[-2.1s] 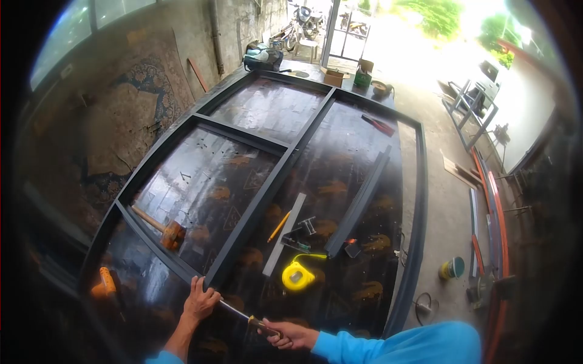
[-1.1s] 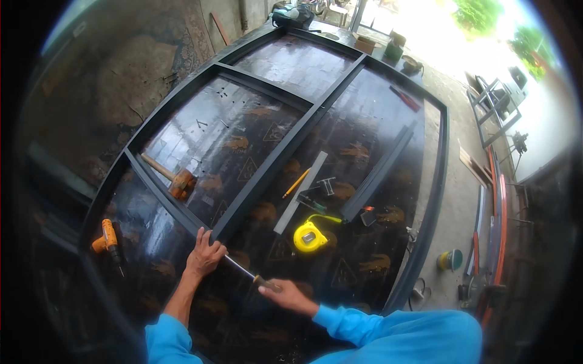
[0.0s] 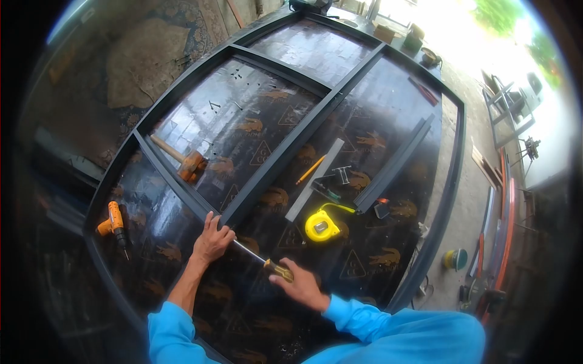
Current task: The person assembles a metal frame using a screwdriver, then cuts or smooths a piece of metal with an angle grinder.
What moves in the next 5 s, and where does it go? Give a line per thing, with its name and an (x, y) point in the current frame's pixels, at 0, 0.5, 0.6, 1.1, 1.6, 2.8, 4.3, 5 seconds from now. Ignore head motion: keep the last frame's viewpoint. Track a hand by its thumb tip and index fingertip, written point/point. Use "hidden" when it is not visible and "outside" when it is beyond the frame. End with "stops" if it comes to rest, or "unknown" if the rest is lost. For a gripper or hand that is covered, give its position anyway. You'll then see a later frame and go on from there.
left hand: (231, 237)/(229, 236) (231, 237)/(228, 235) (231, 236)/(229, 234) (231, 235)/(233, 222) (236, 243)/(233, 225) (225, 235)/(228, 232) (233, 229)/(213, 214) (227, 236)/(229, 232)
right hand: (273, 271)/(267, 279) (268, 280)/(274, 263) (268, 275)/(269, 271) (271, 272)/(273, 263) (271, 270)/(271, 268) (274, 271)/(270, 283) (267, 267)/(260, 275) (271, 271)/(273, 264)

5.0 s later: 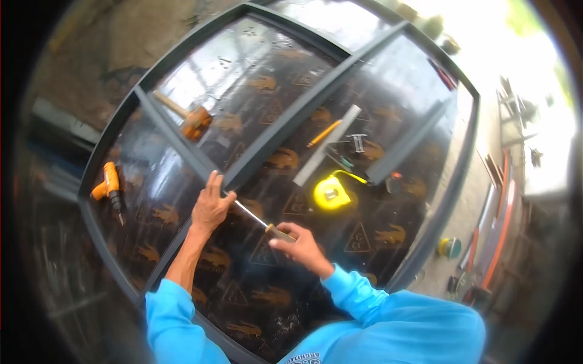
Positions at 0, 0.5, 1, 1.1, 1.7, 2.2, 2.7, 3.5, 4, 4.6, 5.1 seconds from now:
yellow-handled screwdriver: (266, 226) (265, 228) (272, 221) (269, 225) (271, 220) (273, 218) (271, 222) (264, 221) (269, 221) (320, 269) (351, 245)
left hand: (229, 198)/(231, 194) (228, 194)/(227, 192) (224, 193)/(225, 192) (226, 192)/(225, 191) (237, 200)/(215, 176) (238, 198)/(217, 178) (238, 197)/(218, 180) (239, 195)/(216, 180) (235, 193)/(215, 180) (240, 201)/(220, 185) (336, 275)/(319, 270)
right hand: (275, 239)/(277, 231) (275, 243)/(273, 243) (276, 244)/(276, 227) (277, 246)/(278, 232) (271, 237)/(274, 226) (270, 237)/(273, 225) (269, 229)/(263, 236) (271, 232)/(269, 232) (266, 230)/(266, 237) (335, 295)/(331, 287) (446, 251)/(438, 248)

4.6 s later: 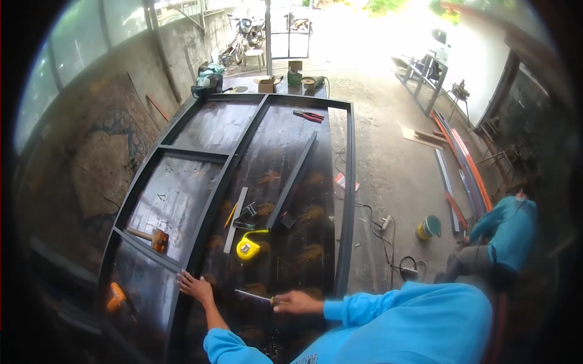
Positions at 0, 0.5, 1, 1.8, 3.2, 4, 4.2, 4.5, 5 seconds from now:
yellow-handled screwdriver: (269, 299) (280, 273) stops
left hand: (202, 277)/(185, 271) (285, 300)/(271, 302) (322, 261)/(304, 263) (320, 258)/(303, 261) (322, 266)/(317, 272) (327, 254)/(320, 257) (327, 265)/(321, 269) (355, 278)/(350, 282) (364, 231)/(360, 235)
right hand: (274, 307)/(273, 305) (368, 236)/(363, 239) (406, 241)/(404, 245) (359, 220)/(358, 220) (353, 251)/(352, 250) (379, 237)/(373, 237) (481, 167)/(472, 173) (505, 107)/(506, 103) (463, 74)/(456, 70)

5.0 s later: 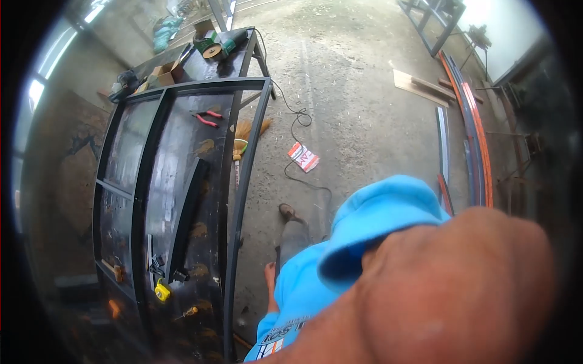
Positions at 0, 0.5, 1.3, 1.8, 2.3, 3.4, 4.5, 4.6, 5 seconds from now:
green angle grinder: (226, 47) (226, 47) (226, 47) (226, 47) (226, 47) (226, 47) (226, 50) (243, 41) (264, 74)
left hand: (278, 267)/(276, 267) (263, 231)/(263, 231) (276, 113)/(274, 115) outside outside outside (352, 107)/(355, 107) (353, 112)/(355, 113) (346, 177)/(348, 176)
right hand: outside (291, 65)/(292, 56) outside outside outside (224, 9)/(224, 11) (232, 53)/(227, 56) (236, 43)/(236, 48) (275, 70)/(258, 88)

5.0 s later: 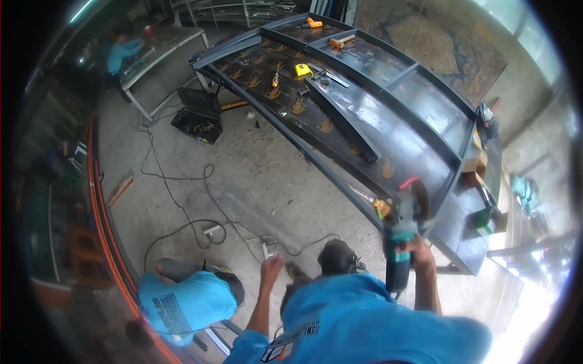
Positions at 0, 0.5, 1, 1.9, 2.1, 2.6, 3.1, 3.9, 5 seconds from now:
green angle grinder: (401, 238) (277, 89) (304, 48) (363, 76) (366, 79) stops
left hand: (281, 259)/(281, 263) (287, 131)/(271, 120) (276, 60)/(292, 70) (342, 68)/(353, 75) (345, 70)/(355, 77) stops
right hand: (398, 250)/(394, 228) (269, 88)/(278, 84) (315, 52)/(309, 52) (362, 69)/(364, 82) (364, 71)/(365, 85) stops

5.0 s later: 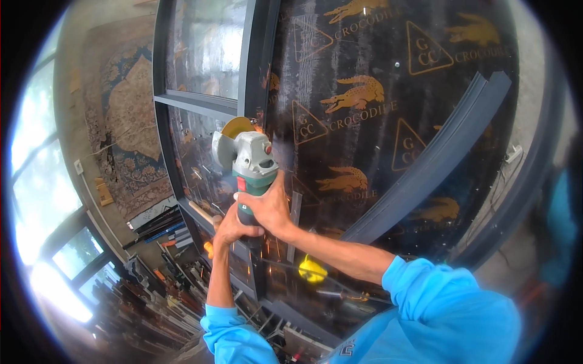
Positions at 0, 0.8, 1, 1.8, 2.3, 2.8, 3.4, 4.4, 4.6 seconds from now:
green angle grinder: (252, 180) (249, 176) (248, 173) (250, 173) (251, 178) (250, 174) (256, 178) (265, 325) (256, 317)
left hand: (261, 233)/(259, 200) (257, 230)/(255, 200) (257, 228)/(256, 197) (257, 230)/(257, 198) (265, 233)/(260, 200) (263, 228)/(260, 198) (270, 232)/(265, 202) (282, 340)/(273, 323) (269, 330)/(263, 316)
right hand: (239, 196)/(266, 171) (235, 192)/(266, 166) (233, 189)/(265, 162) (236, 189)/(266, 164) (240, 197)/(267, 169) (240, 191)/(265, 167) (244, 198)/(270, 171) (261, 333)/(263, 320) (250, 327)/(255, 314)

